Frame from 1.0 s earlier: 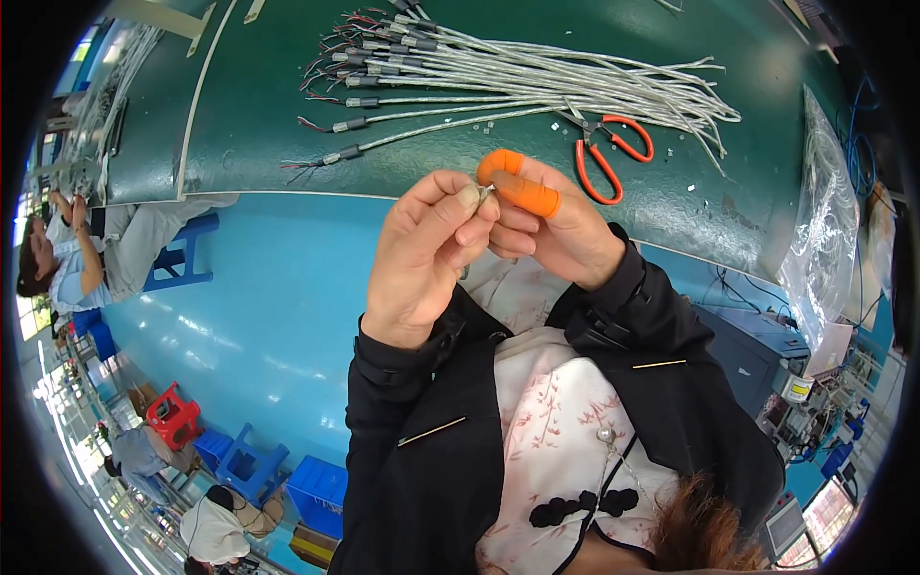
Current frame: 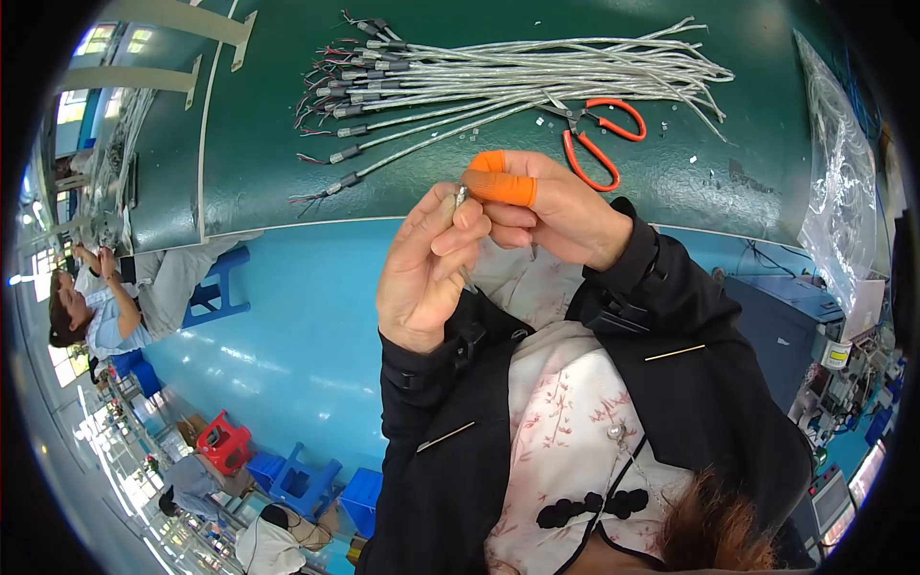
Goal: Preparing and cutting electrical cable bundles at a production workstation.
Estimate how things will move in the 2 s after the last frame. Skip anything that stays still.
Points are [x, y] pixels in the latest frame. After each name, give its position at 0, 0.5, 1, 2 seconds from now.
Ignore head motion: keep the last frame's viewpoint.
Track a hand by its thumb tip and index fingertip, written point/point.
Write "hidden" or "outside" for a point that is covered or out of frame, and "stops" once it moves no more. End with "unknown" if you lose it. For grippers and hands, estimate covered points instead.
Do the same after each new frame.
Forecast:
grey shielded cable: [460, 200] [471, 210] [457, 215] [410, 203]
left hand: [440, 196]/[452, 197] [457, 209]/[454, 205] [439, 214]/[440, 214] [398, 203]/[398, 201]
right hand: [478, 170]/[470, 200] [475, 179]/[464, 198] [473, 185]/[456, 203] [588, 176]/[589, 162]

